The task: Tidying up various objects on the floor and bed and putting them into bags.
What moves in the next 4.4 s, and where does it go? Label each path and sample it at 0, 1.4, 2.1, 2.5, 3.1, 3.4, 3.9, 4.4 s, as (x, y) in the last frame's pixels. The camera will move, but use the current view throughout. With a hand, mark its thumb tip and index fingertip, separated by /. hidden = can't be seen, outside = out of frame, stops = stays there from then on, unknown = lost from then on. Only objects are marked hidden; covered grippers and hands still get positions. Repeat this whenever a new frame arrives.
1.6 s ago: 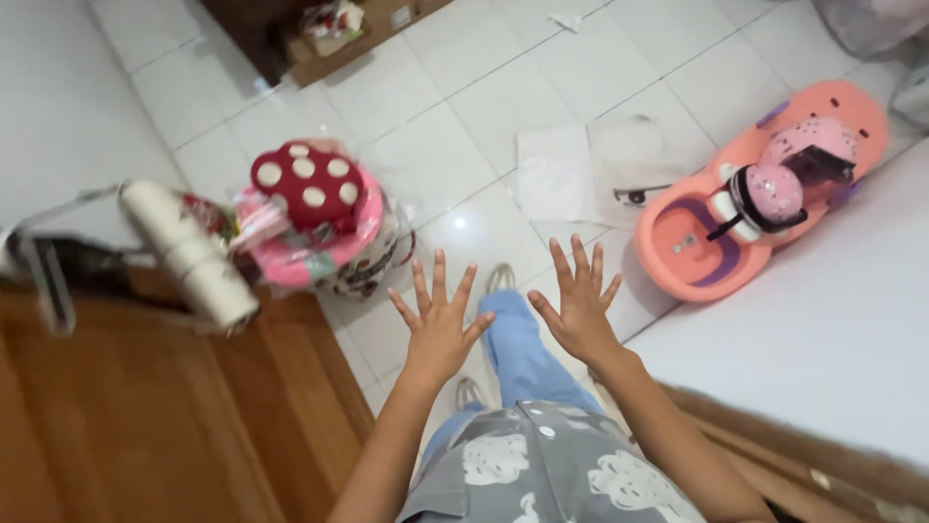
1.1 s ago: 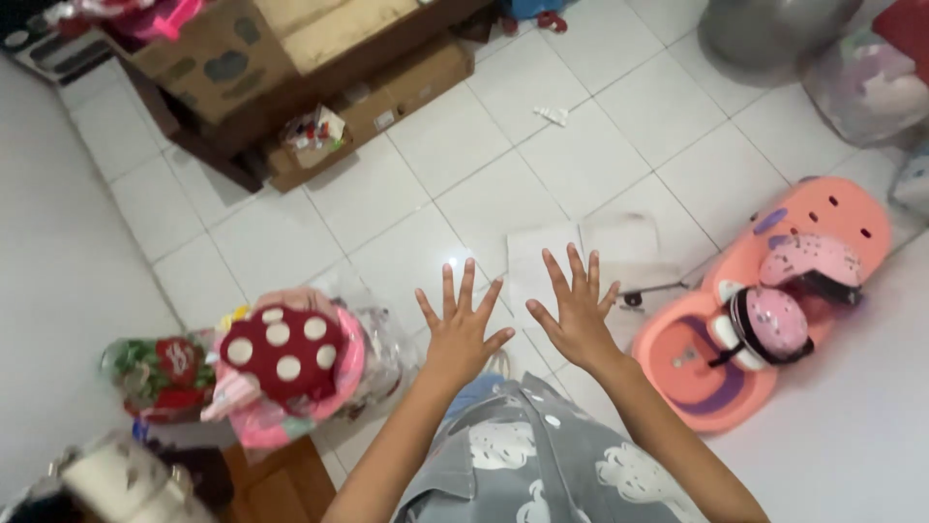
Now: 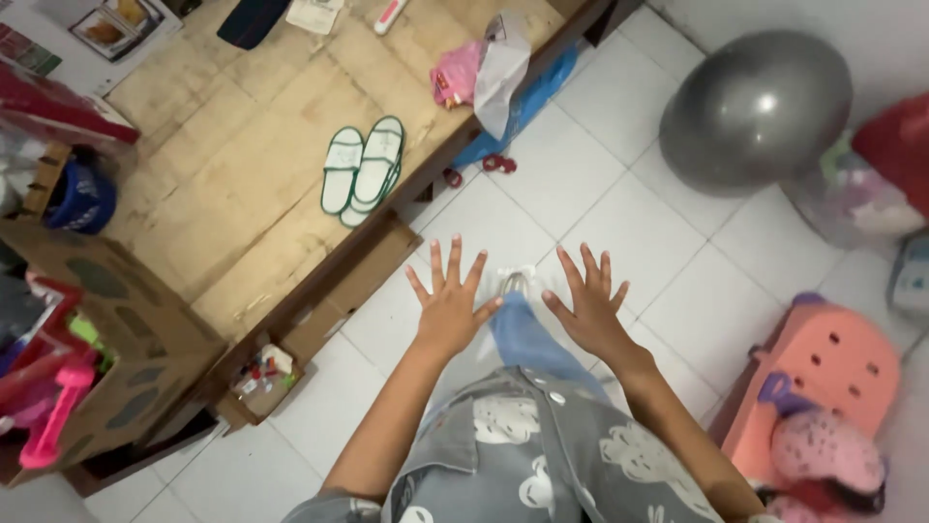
translucent white printed plastic bag: (501, 73) (501, 73) outside outside outside outside outside outside
left hand: (504, 307)/(482, 256) (495, 33)/(469, 25) (482, 28)/(436, 34) outside outside outside outside outside
right hand: (542, 300)/(559, 256) (537, 90)/(532, 85) outside outside outside outside outside outside

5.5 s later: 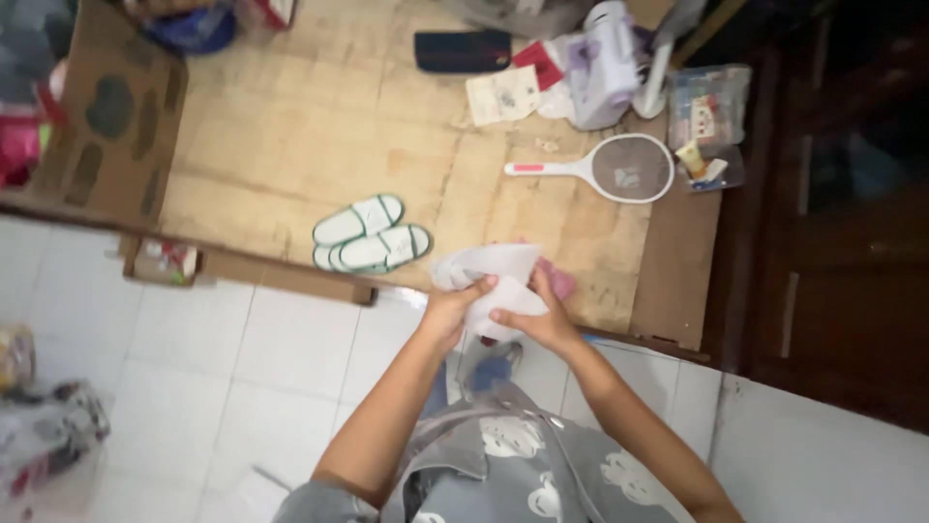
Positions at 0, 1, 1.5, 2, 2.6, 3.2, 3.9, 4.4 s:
translucent white printed plastic bag: (489, 286) (116, 407) outside outside outside outside outside outside
left hand: (493, 276)/(487, 253) (57, 423)/(101, 395) outside outside outside outside outside outside
right hand: (499, 308)/(532, 261) (138, 425)/(130, 407) outside outside outside outside outside outside

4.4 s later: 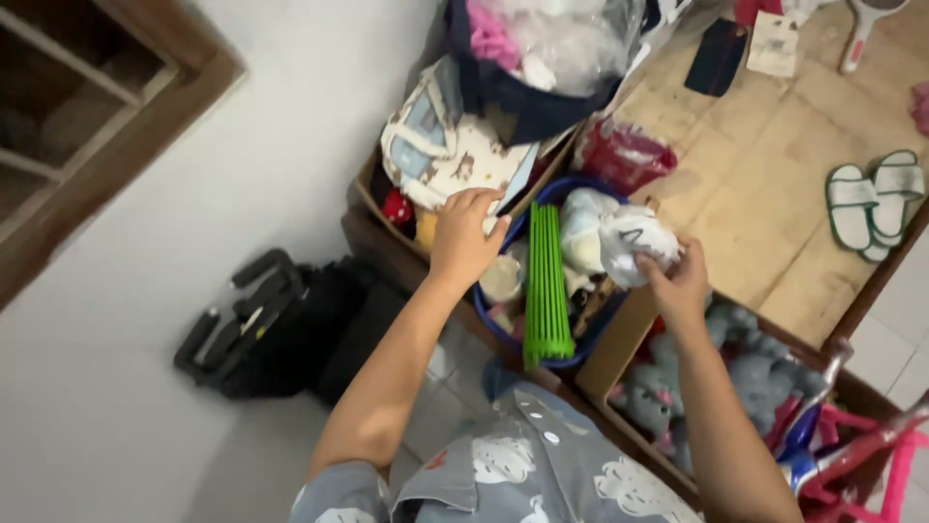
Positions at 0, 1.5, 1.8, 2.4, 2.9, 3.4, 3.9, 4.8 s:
navy tote bag stuffed with plastic bags: (546, 61) (546, 61) (546, 61) (523, 60) (517, 63) (489, 143) stops
left hand: (504, 218)/(501, 193) (445, 115)/(445, 122) (436, 81)/(449, 94) (424, 66)/(425, 68) (414, 105)/(411, 113) (357, 39)/(365, 33) (393, 134)/(388, 141) (441, 101)/(418, 79)
right hand: (641, 256)/(658, 236) (657, 32)/(653, 27) (648, 19)/(614, 45) outside outside (600, 43)/(600, 17) (482, 166)/(543, 119) (485, 169)/(493, 128)

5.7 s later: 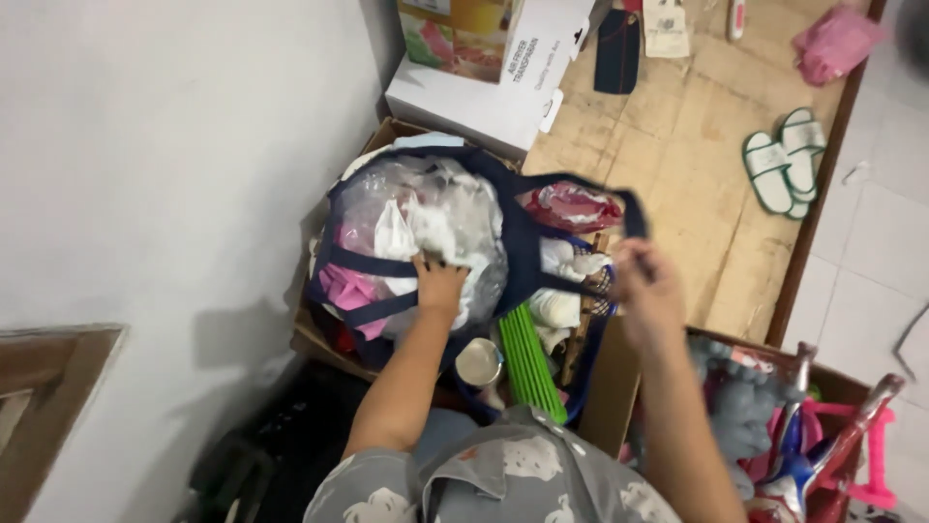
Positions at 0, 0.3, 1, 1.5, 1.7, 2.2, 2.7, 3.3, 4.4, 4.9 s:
navy tote bag stuffed with plastic bags: (428, 250) (428, 256) (453, 296) (479, 321) (482, 315) (448, 323) (435, 316) (466, 313) (471, 338) (439, 345)
left hand: (455, 302)/(464, 269) (476, 283)/(479, 279) (507, 326)/(510, 285) (497, 299)/(508, 285) (488, 294)/(503, 292) (466, 267)/(445, 242) (446, 343)/(455, 329) (427, 409)/(426, 396) (401, 379)/(413, 383) (459, 339)/(449, 311)
right hand: (620, 254)/(619, 250) (474, 302)/(494, 255) (496, 321)/(481, 314) (514, 307)/(519, 296) (505, 315)/(519, 304) (497, 312)/(471, 296) (474, 306)/(465, 302) (527, 267)/(528, 255) (504, 264)/(513, 264) (459, 315)/(456, 317)

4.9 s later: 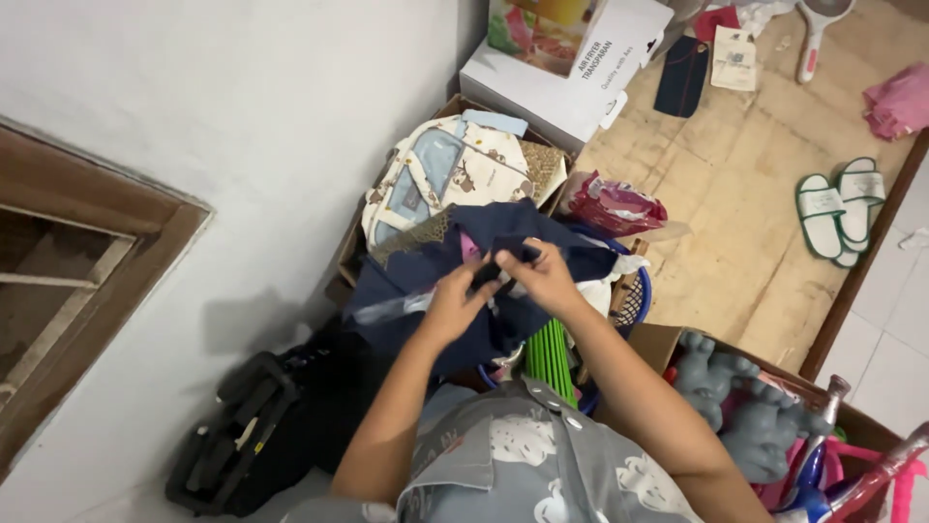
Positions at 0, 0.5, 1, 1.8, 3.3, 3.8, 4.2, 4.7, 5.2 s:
navy tote bag stuffed with plastic bags: (472, 291) (487, 286) (517, 302) (473, 310) (513, 305) (511, 284) (497, 119) (485, 104) (485, 104)
left hand: (497, 278)/(491, 251) (525, 302)/(528, 325) (551, 319)/(541, 290) (513, 278)/(508, 281) (533, 315)/(516, 313) (519, 285)/(500, 291) (494, 111)/(483, 111) (490, 184)/(472, 139) (585, 330)/(590, 290)
right hand: (499, 257)/(496, 260) (602, 183)/(583, 209) (480, 259)/(485, 274) (514, 311)/(512, 290) (552, 271)/(562, 264) (544, 202)/(554, 192) (549, 100)/(566, 77) (575, 228)/(596, 200) (686, 382)/(717, 365)

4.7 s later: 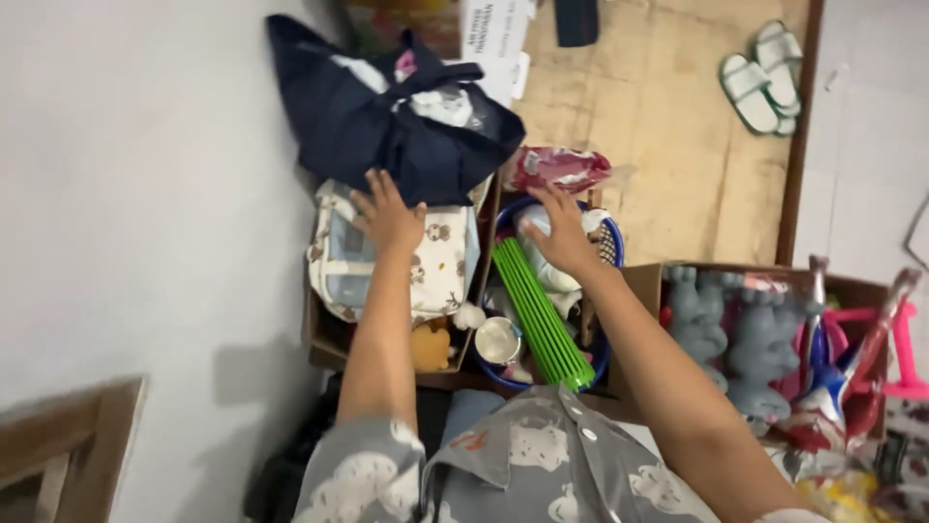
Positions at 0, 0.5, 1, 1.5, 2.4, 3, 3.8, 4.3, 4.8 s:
left hand: (426, 207)/(389, 170) (572, 317)/(562, 276) (780, 474)/(787, 427) outside outside outside outside outside outside
right hand: (525, 225)/(534, 189) (683, 334)/(705, 306) outside/(918, 516) outside outside outside outside outside outside

